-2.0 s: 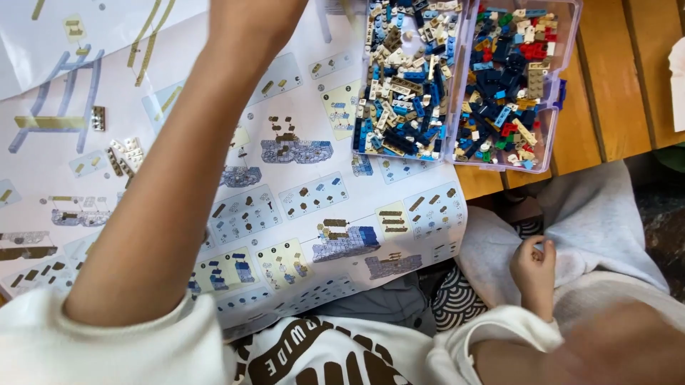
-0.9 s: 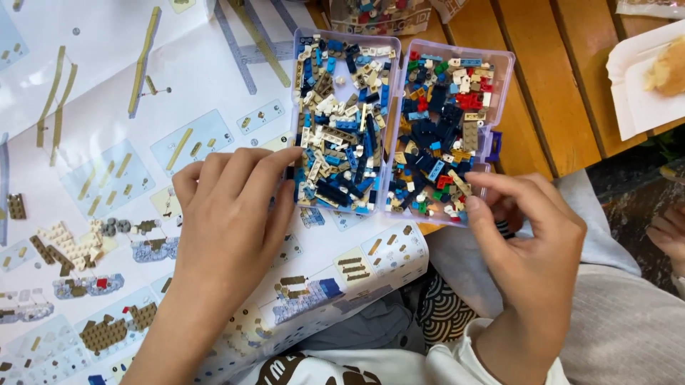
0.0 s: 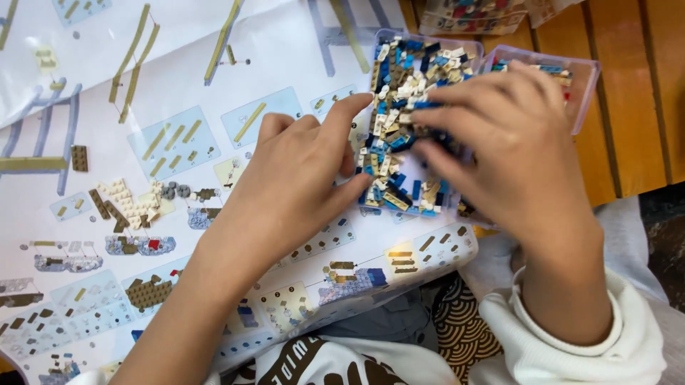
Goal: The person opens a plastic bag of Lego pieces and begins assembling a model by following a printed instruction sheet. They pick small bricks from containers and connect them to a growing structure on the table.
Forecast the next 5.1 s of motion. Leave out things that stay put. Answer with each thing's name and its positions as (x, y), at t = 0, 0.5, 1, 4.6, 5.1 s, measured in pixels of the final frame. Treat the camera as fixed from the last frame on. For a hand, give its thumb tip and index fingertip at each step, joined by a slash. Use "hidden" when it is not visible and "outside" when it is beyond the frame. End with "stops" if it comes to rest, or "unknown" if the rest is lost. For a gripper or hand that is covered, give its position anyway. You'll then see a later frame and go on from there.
clear purple two-compartment Lego box: (467, 126) (465, 130) (455, 137) stops
left hand: (365, 176)/(373, 105) (365, 164)/(379, 112) (444, 198)/(487, 152) (397, 274)/(411, 249) unknown
right hand: (416, 145)/(418, 117) (599, 104)/(583, 81) (506, 193)/(507, 174) unknown

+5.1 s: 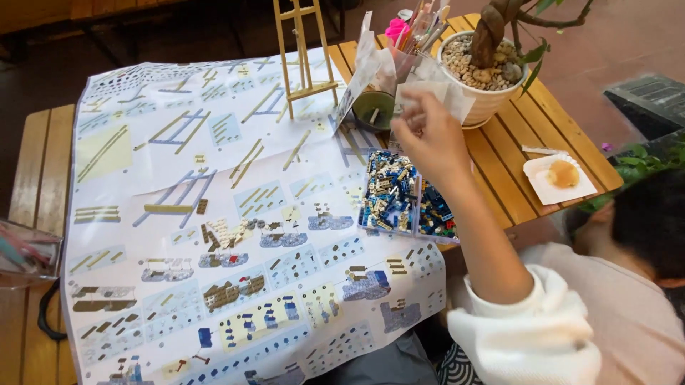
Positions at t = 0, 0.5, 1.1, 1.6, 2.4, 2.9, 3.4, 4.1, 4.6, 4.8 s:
clear plastic bag of Lego pieces: (362, 77) (362, 77) (354, 101) (278, 286) (326, 310) (307, 327) (297, 331) (294, 342) (298, 337) (299, 333)
right hand: (394, 123)/(400, 98) (386, 104)/(394, 82) (360, 73)/(366, 85) (319, 308)/(335, 307) (371, 292)/(370, 304) (342, 315)/(324, 316) (327, 322)/(320, 330) (307, 344)/(282, 341) (321, 331)/(307, 341) (314, 331)/(291, 329)

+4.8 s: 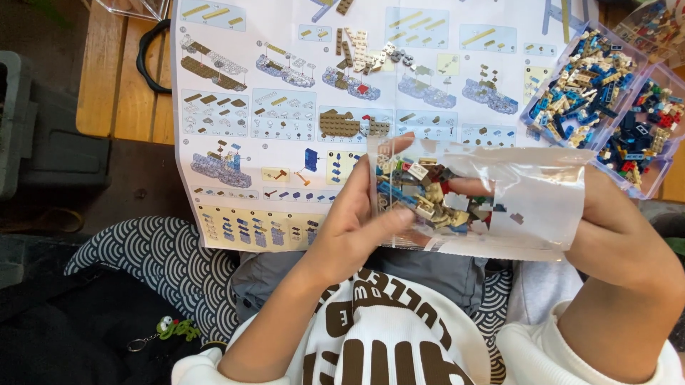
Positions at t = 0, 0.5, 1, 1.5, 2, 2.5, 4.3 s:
clear plastic bag of Lego pieces: (477, 199) (470, 192) (470, 192) (469, 192) (470, 189) (421, 193) (443, 137)
left hand: (409, 210)/(406, 139) (384, 200)/(397, 135) (384, 201)/(399, 136) (384, 203)/(400, 146) (385, 203)/(407, 154) (352, 158)/(377, 153) (364, 185)/(383, 156)
right hand: (518, 204)/(461, 190) (509, 203)/(484, 209) (528, 196)/(500, 191) (524, 197)/(500, 188) (524, 197)/(493, 188) (489, 210)/(501, 234) (514, 87)/(499, 83)

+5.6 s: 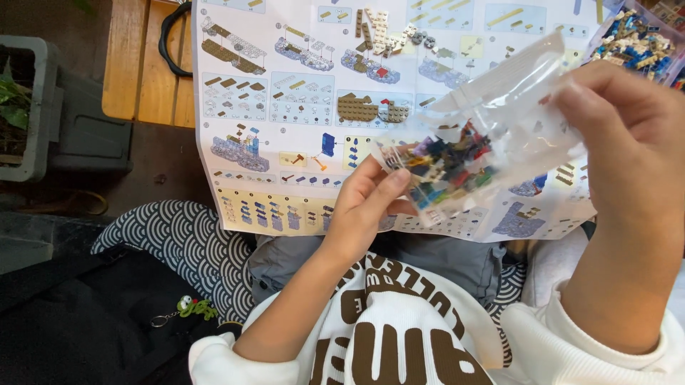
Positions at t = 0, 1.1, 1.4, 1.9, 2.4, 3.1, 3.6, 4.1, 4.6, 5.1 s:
clear plastic bag of Lego pieces: (476, 139) (501, 208) (506, 207) (486, 200) (469, 198) (468, 199) (467, 195) (463, 193) (492, 219) (482, 214)
left hand: (403, 178)/(413, 157) (433, 178)/(438, 172) (436, 179)/(445, 168) (423, 176)/(434, 162) (407, 170)/(395, 142) (418, 177)/(423, 169) (421, 183)/(429, 173) (422, 187)/(429, 176) (440, 204)/(437, 172) (491, 252)/(478, 151)
right hand: (568, 91)/(550, 108) (523, 233)/(486, 202) (530, 231)/(489, 203) (519, 219)/(514, 230) (492, 218)/(459, 188) (488, 210)/(455, 194) (472, 202)/(459, 187) (445, 200)/(459, 189) (481, 240)/(506, 228) (500, 224)/(480, 212)

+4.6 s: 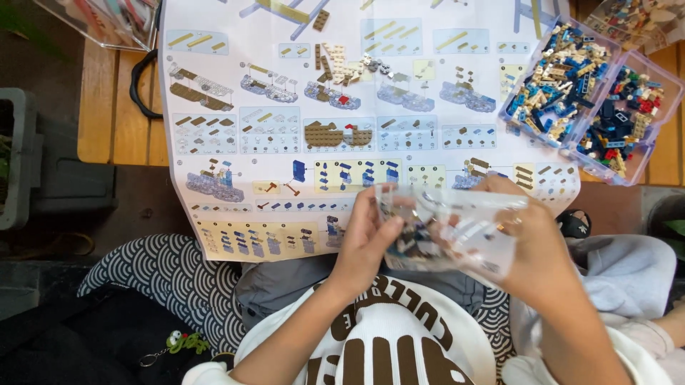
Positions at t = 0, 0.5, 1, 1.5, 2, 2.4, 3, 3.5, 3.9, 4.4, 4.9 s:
clear plastic bag of Lego pieces: (449, 230) (438, 226) (424, 227) (396, 225) (358, 182) (548, 16) outside hidden hidden hidden hidden
small gray Lego piece: hidden hidden hidden (435, 178) hidden hidden hidden hidden (384, 139) stops
left hand: (400, 220)/(398, 188) (451, 261)/(425, 168) (445, 276)/(419, 167) (425, 280)/(390, 163) (395, 230)/(344, 122) (556, 119)/outside (375, 174)/(322, 89) (360, 196)/(350, 160) (337, 182)/(339, 172) (332, 163)/(335, 152) (337, 167)/(340, 159)
right hand: (441, 251)/(463, 237) (457, 234)/(438, 224) (442, 228)/(432, 227) (438, 170)/(439, 175) (388, 122)/(392, 115) (538, 67)/(532, 71) outside (498, 65)/(498, 100) (391, 123)/(392, 114) (393, 125)/(389, 121) (390, 147)/(386, 131)

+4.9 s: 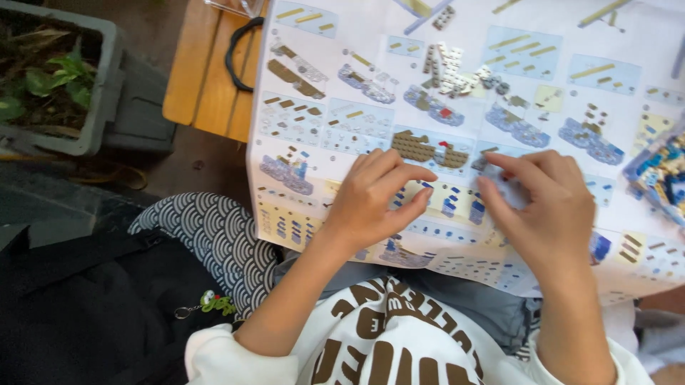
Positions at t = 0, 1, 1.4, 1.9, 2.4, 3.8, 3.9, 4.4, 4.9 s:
right hand: (486, 176)/(487, 157) (484, 168)/(494, 159) (492, 179)/(495, 149) (489, 170)/(487, 160) (478, 174)/(492, 159) (479, 162)/(481, 151) stops

